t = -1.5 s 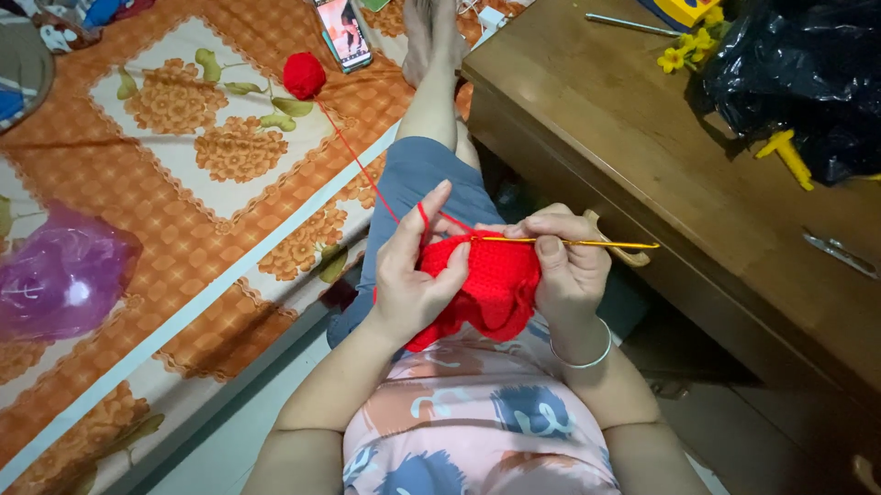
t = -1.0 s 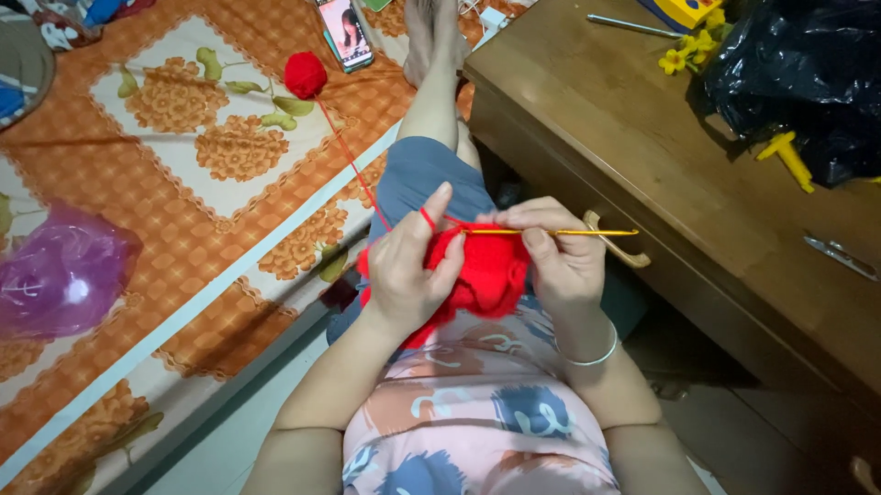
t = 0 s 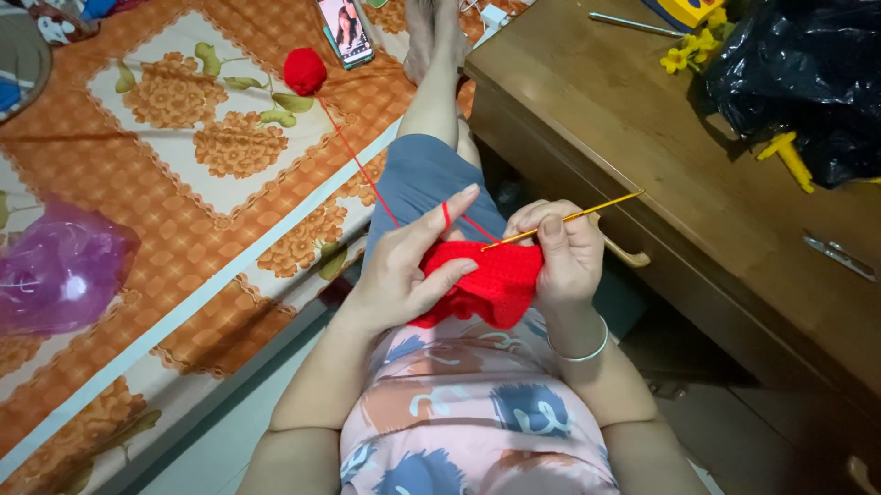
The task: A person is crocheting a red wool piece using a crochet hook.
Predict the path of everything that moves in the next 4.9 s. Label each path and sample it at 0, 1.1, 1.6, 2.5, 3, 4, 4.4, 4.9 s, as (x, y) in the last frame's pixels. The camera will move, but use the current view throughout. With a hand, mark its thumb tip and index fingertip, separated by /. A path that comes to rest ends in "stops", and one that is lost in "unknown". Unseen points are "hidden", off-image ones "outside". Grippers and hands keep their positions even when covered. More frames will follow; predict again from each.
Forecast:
gold crochet hook: (563, 220) (564, 244) (575, 238) (543, 280) (566, 282) (545, 223) (564, 248) (585, 243)
red crocheted wool piece: (485, 282) (480, 287) (480, 286) (473, 284) (470, 286) (481, 277) (481, 286) (477, 302)
left hand: (473, 262)/(472, 190) (469, 249)/(456, 178) (469, 245)/(453, 174) (479, 239)/(450, 164) (471, 240)/(458, 168) (483, 233)/(468, 189) (490, 244)/(477, 185) (474, 265)/(489, 222)
right hand: (550, 216)/(521, 233) (537, 240)/(530, 241) (549, 234)/(530, 236) (514, 255)/(487, 243) (537, 269)/(509, 260) (538, 219)/(521, 213) (534, 244)/(516, 236) (566, 242)/(540, 248)

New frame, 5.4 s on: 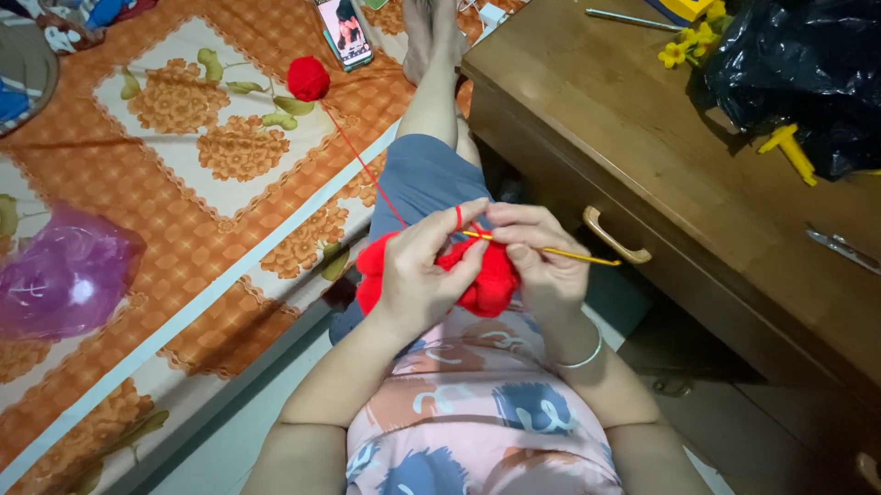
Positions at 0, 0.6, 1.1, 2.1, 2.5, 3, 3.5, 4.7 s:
gold crochet hook: (537, 247) (541, 226) (566, 230) (566, 270) (536, 285) (556, 286) (554, 243) (537, 231)
left hand: (485, 242)/(488, 202) (473, 248)/(480, 201) (483, 248)/(487, 197) (470, 239)/(482, 206) (478, 246)/(466, 188) (467, 236)/(464, 197) (480, 236)/(487, 208) (485, 240)/(453, 175)
right hand: (507, 245)/(494, 235) (532, 224)/(514, 227) (541, 234)/(526, 228) (520, 242)/(503, 244) (502, 257)/(485, 255) (524, 269)/(507, 266) (524, 241)/(512, 235) (519, 227)/(502, 218)

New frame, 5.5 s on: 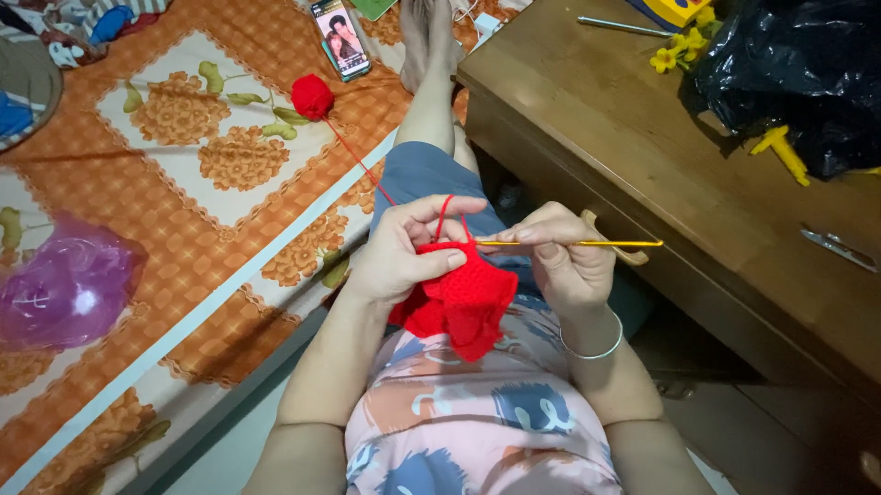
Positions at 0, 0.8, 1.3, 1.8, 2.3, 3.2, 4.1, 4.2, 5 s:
gold crochet hook: (567, 243) (522, 240) (529, 226) (537, 230) (563, 237) (547, 270) (554, 251) (546, 234) (536, 233)
red crocheted wool piece: (463, 297) (461, 282) (470, 280) (465, 294) (466, 294) (461, 289) (463, 288) stops
left hand: (470, 259)/(477, 204) (477, 237)/(474, 195) (457, 238)/(464, 193) (476, 257)/(473, 193) (471, 250)/(472, 191) (466, 239)/(470, 190) (461, 234)/(459, 193) (473, 237)/(476, 197) (474, 242)/(462, 187)
right hand: (548, 238)/(523, 237) (496, 238)/(482, 232) (518, 225)/(503, 225) (520, 227)/(502, 229) (540, 232)/(525, 234) (508, 252)/(493, 249) (538, 249)/(515, 250) (531, 233)/(518, 231) (516, 227)/(502, 225)

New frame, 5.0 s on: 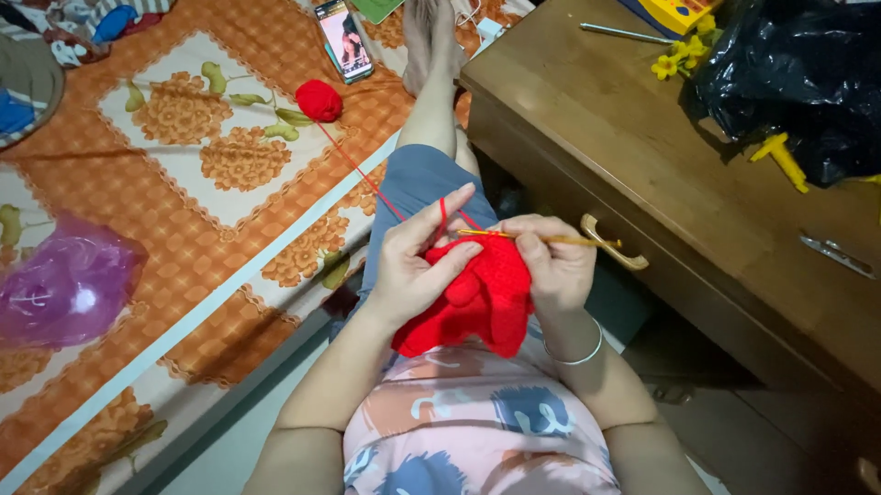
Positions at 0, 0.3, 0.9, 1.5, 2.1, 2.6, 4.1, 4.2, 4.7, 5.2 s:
gold crochet hook: (540, 238) (545, 268) (541, 258) (569, 251) (556, 228) (534, 238) (564, 234) (565, 237) (574, 245) (549, 281)
red crocheted wool piece: (474, 293) (472, 290) (472, 292) (461, 304) (467, 300) (469, 286) (455, 303) (456, 304) (457, 301) (454, 287)
left hand: (478, 246)/(466, 191) (479, 232)/(473, 190) (482, 242)/(455, 177) (470, 258)/(475, 207) (482, 256)/(490, 202) (484, 240)/(481, 201) (472, 252)/(462, 180) (473, 252)/(461, 177) (474, 250)/(458, 177) (472, 243)/(466, 190)
right hand: (520, 232)/(505, 229) (502, 244)/(497, 239) (504, 248)/(498, 236) (549, 252)/(516, 249) (558, 224)/(535, 227) (503, 236)/(490, 234) (538, 234)/(520, 224) (541, 234)/(520, 226) (548, 237)/(529, 234) (514, 259)/(496, 253)

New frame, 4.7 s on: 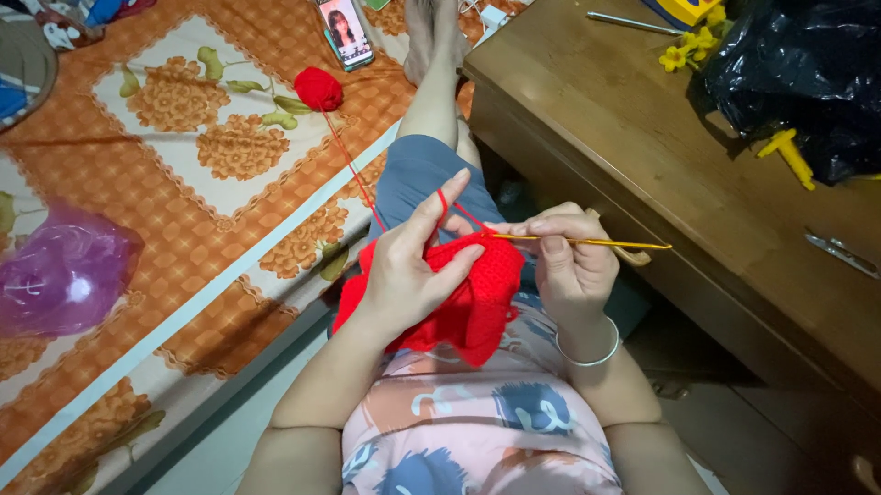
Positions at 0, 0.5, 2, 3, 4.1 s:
gold crochet hook: (580, 242) (554, 280) (549, 231) (555, 252) (563, 242)
red crocheted wool piece: (460, 298) (457, 284) (470, 290) (476, 287) (475, 296)
left hand: (477, 246)/(463, 171) (475, 239)/(471, 185) (494, 235)/(496, 193) (495, 230)/(492, 187) (493, 243)/(479, 176)
right hand: (554, 234)/(534, 230) (519, 256)/(500, 249) (527, 228)/(511, 223) (526, 232)/(522, 221) (534, 238)/(521, 226)

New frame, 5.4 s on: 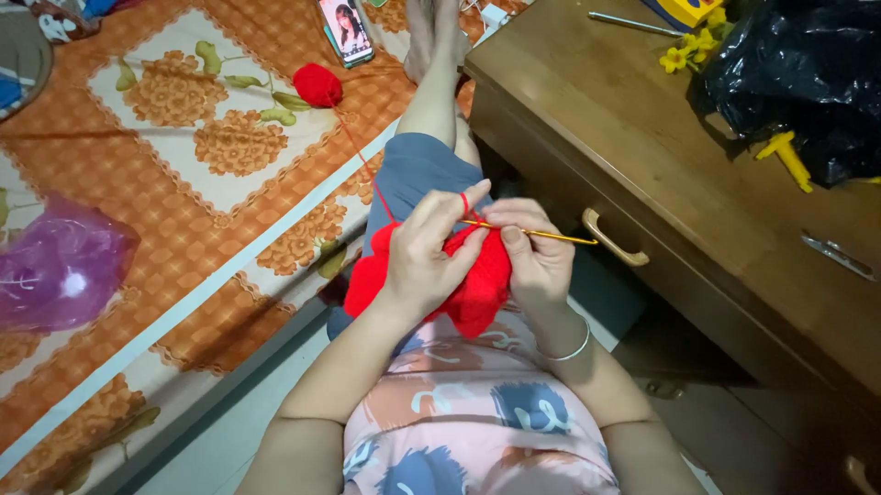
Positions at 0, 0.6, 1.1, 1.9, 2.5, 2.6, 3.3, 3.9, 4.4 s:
gold crochet hook: (529, 231) (524, 222) (528, 230) (552, 259) (559, 225) (561, 225) (573, 225) (579, 228) (584, 247)
red crocheted wool piece: (457, 279) (476, 284) (473, 300) (467, 301) (471, 301) (470, 300) (470, 300) (468, 299) (464, 293)
left hand: (481, 225)/(485, 185) (470, 242)/(464, 186) (480, 269)/(478, 186) (488, 258)/(482, 186) (487, 261)/(482, 187) (481, 259)/(480, 186) (478, 262)/(489, 189) (479, 258)/(487, 187) (474, 254)/(482, 184)
right hand: (505, 225)/(489, 218) (510, 222)/(496, 221) (523, 226)/(505, 228) (522, 251)/(503, 249) (557, 220)/(533, 228) (558, 221)/(535, 229) (562, 226)/(541, 234) (562, 229)/(544, 235) (550, 241)/(533, 244)

